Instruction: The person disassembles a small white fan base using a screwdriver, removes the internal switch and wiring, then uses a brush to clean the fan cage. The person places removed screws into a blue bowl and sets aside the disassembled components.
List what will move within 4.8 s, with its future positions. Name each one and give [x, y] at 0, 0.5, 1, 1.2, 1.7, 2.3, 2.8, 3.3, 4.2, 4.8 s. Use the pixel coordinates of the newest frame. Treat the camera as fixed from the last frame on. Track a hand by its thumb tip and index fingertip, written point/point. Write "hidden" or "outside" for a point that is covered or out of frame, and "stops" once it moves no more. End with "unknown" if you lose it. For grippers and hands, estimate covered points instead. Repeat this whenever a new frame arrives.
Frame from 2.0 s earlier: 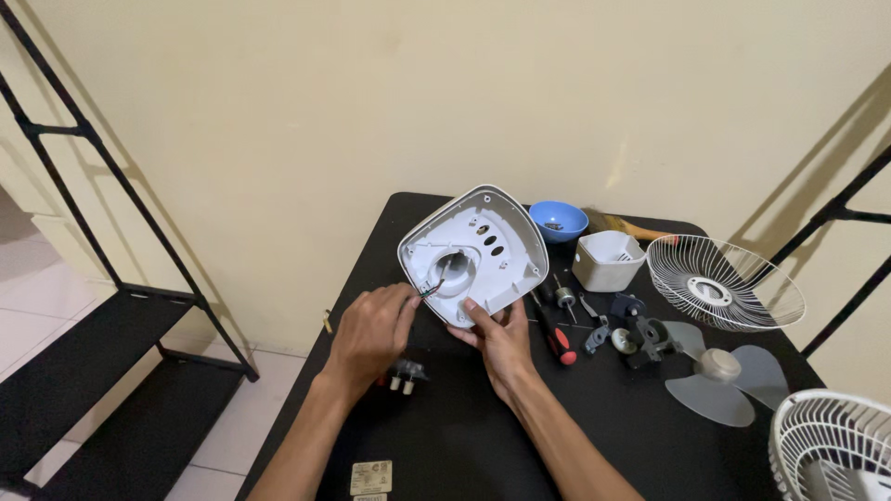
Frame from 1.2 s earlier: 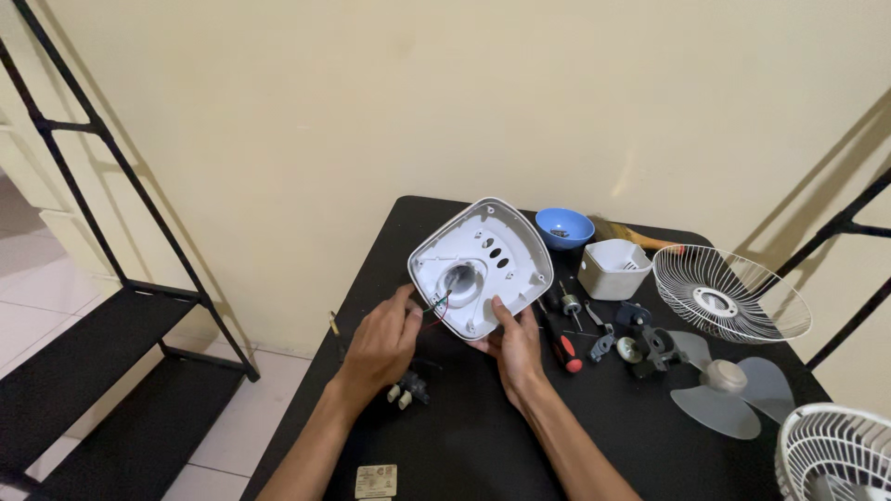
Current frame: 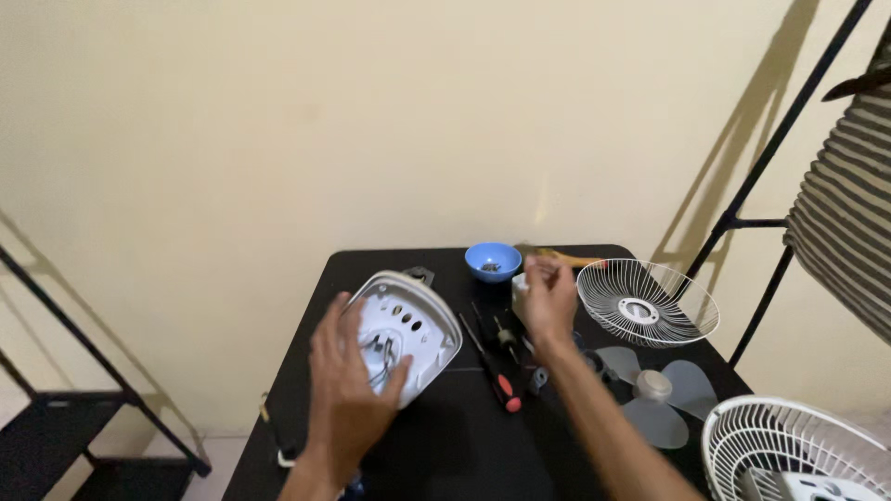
white plastic fan base with neck: [402, 334] [334, 330] [334, 330] [334, 330] [334, 330] [334, 330] [334, 330] hidden hidden hidden
wide wooden-handled paint brush: [554, 257] [554, 257] [558, 262] [557, 262] [562, 235] [574, 232] [602, 296] [674, 301] [746, 288] [711, 263]
white wire fan cage: [640, 309] [640, 309] [640, 309] [640, 309] [640, 309] [640, 309] [640, 309] [640, 309] [617, 314] [625, 296]
left hand: [407, 356]/[358, 298] [536, 326]/[518, 272] [523, 300]/[504, 273] [524, 291]/[504, 273] [520, 275]/[505, 270] [519, 263]/[493, 241] [550, 280]/[545, 266] [610, 297]/[605, 284] [584, 280]/[573, 272] [599, 233]/[582, 236]
right hand: [532, 260]/[533, 264] [566, 241]/[578, 240] [566, 263]/[569, 252] [563, 262]/[572, 264] [583, 227]/[584, 223] [599, 244]/[603, 239] [641, 328]/[641, 304] [719, 283]/[683, 290] [792, 279]/[753, 284] [738, 254]/[717, 255]

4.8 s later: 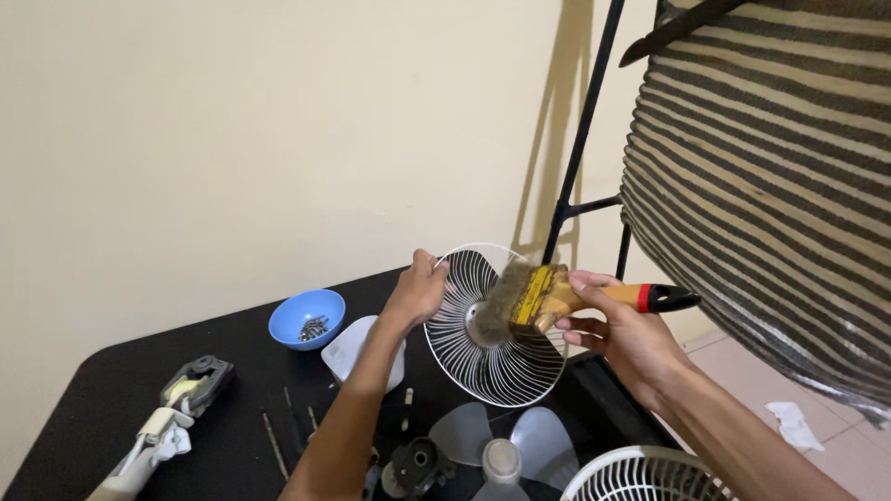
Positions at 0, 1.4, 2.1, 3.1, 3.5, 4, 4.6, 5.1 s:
wide wooden-handled paint brush: [554, 298] [497, 250] [516, 250] [474, 288] [452, 304] [493, 321] [448, 328] [461, 310]
white wire fan cage: [490, 324] [514, 278] [476, 283] [475, 276] [461, 270] [442, 271] [438, 272] [428, 272]
left hand: [444, 261]/[430, 265] [413, 272]/[455, 264] [375, 267]/[414, 249] [369, 255]/[399, 240] [354, 263]/[396, 240] [356, 248]/[385, 224] [349, 252]/[377, 231] [336, 250]/[366, 232]
right hand: [581, 281]/[562, 281] [517, 251]/[520, 225] [538, 252]/[543, 222] [493, 291]/[477, 255] [469, 298]/[454, 275] [517, 341]/[487, 304] [460, 344]/[441, 313] [492, 349]/[459, 313]

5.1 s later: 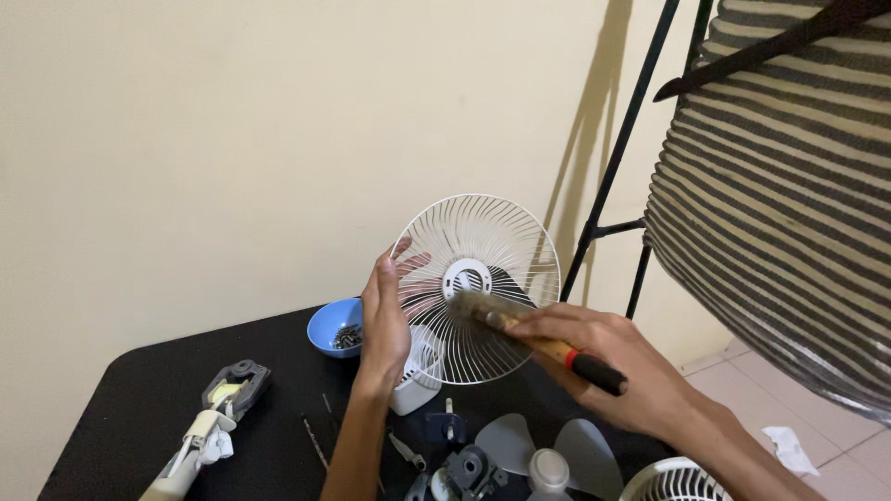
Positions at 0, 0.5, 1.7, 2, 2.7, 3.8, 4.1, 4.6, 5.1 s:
wide wooden-handled paint brush: [512, 324] [502, 310] [524, 304] [530, 307] [525, 304] [486, 345] [502, 338] [554, 334] [561, 271]
white wire fan cage: [469, 284] [479, 299] [485, 317] [476, 313] [476, 299] [462, 279] [489, 285] [483, 287] [467, 284]
left hand: [383, 259]/[407, 242] [404, 261]/[425, 242] [427, 263]/[439, 252] [424, 264]/[432, 254] [418, 263]/[428, 246] [389, 261]/[398, 241] [411, 259]/[428, 237] [420, 259]/[429, 238] [406, 258]/[411, 237]
right hand: [544, 365]/[511, 327] [536, 375]/[479, 314] [559, 348]/[503, 314] [555, 378]/[530, 316] [553, 385]/[518, 317] [501, 367]/[486, 340] [523, 330]/[505, 319] [562, 311]/[550, 313] [566, 302]/[563, 274]

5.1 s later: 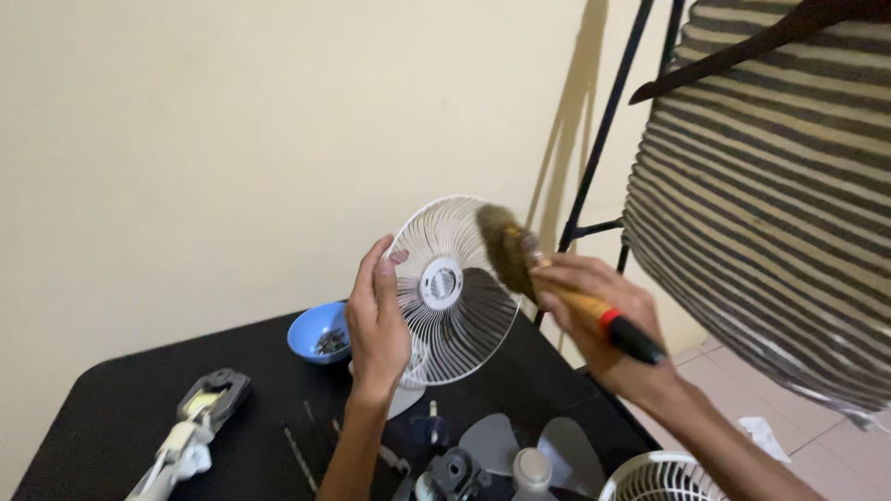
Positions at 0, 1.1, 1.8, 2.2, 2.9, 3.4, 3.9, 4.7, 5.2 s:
wide wooden-handled paint brush: [536, 271] [514, 293] [523, 290] [487, 338] [564, 293] [570, 340] [599, 356] [590, 342] [585, 260]
white wire fan cage: [444, 285] [461, 292] [463, 294] [421, 273] [439, 268] [463, 288] [491, 285] [474, 283] [448, 282]
left hand: [382, 260]/[388, 238] [406, 267]/[410, 242] [410, 265]/[413, 241] [352, 272]/[351, 243] [341, 278]/[358, 257] [367, 267]/[363, 233] [431, 281]/[393, 234] [433, 293]/[392, 265] [428, 283]/[382, 272]
right hand: [542, 301]/[538, 274] [521, 329]/[511, 305] [567, 374]/[516, 306] [517, 379]/[492, 359] [554, 336]/[487, 272] [542, 321]/[539, 325] [591, 290]/[591, 321] [598, 266]/[572, 273] [666, 227]/[622, 230]

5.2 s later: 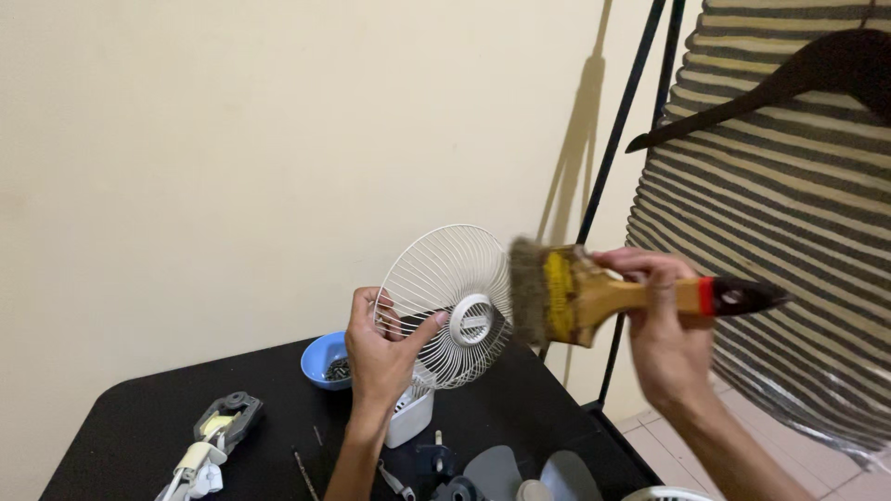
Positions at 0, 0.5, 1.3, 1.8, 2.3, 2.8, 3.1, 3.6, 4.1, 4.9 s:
wide wooden-handled paint brush: [588, 295] [531, 319] [467, 358] [485, 349] [518, 377] [510, 309] [485, 350] [484, 355] [483, 364] [552, 301]
white wire fan cage: [459, 313] [444, 311] [445, 304] [447, 301] [434, 305] [443, 311] [437, 316] [438, 308] [438, 307] [447, 318]
left hand: [441, 314]/[398, 302] [428, 304]/[393, 300] [388, 290]/[390, 307] [382, 291]/[389, 308] [341, 286]/[360, 310] [357, 287]/[375, 312] [351, 290]/[372, 318] [350, 284]/[371, 311] [355, 285]/[372, 314] [372, 286]/[385, 304]
right hand: [660, 267]/[621, 269] [532, 322]/[531, 278] [476, 397]/[461, 347] [487, 376]/[486, 320] [549, 403]/[503, 369] [513, 348]/[514, 305] [489, 389]/[482, 341] [495, 393]/[483, 348] [494, 400]/[481, 358] [561, 327]/[564, 272]

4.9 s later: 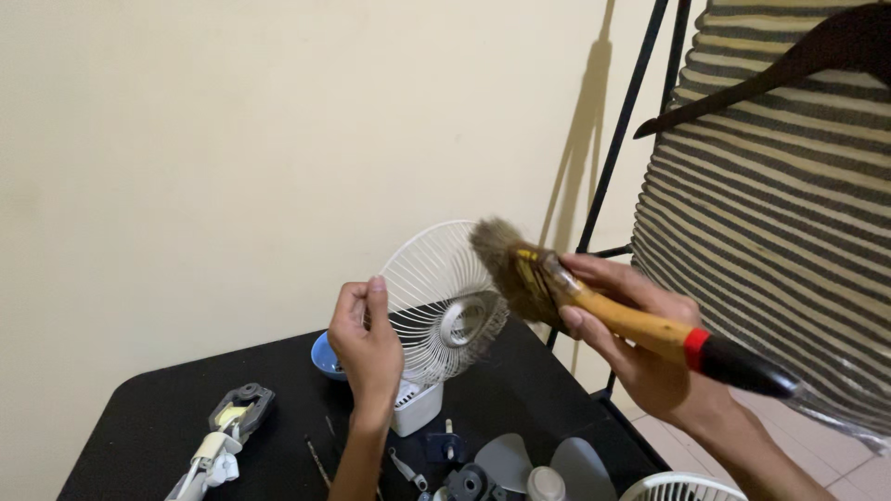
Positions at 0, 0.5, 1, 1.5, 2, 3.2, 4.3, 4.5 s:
wide wooden-handled paint brush: [557, 289] [572, 288] [600, 299] [593, 289] [626, 280] [590, 273] [559, 324] [572, 322]
white wire fan cage: [451, 309] [455, 317] [458, 328] [463, 344] [478, 354] [443, 326] [427, 302] [417, 299]
left hand: [376, 278]/[389, 296] [386, 276]/[398, 305] [377, 276]/[388, 308] [396, 279]/[402, 309] [436, 290]/[435, 309] [345, 279]/[360, 299] [327, 283]/[348, 303] [310, 286]/[332, 305]
right hand: [566, 316]/[568, 260] [593, 277]/[576, 251] [617, 306]/[610, 270] [609, 277]/[591, 261] [653, 253]/[618, 254] [599, 277]/[588, 246] [560, 330]/[559, 293] [581, 318]/[579, 284]

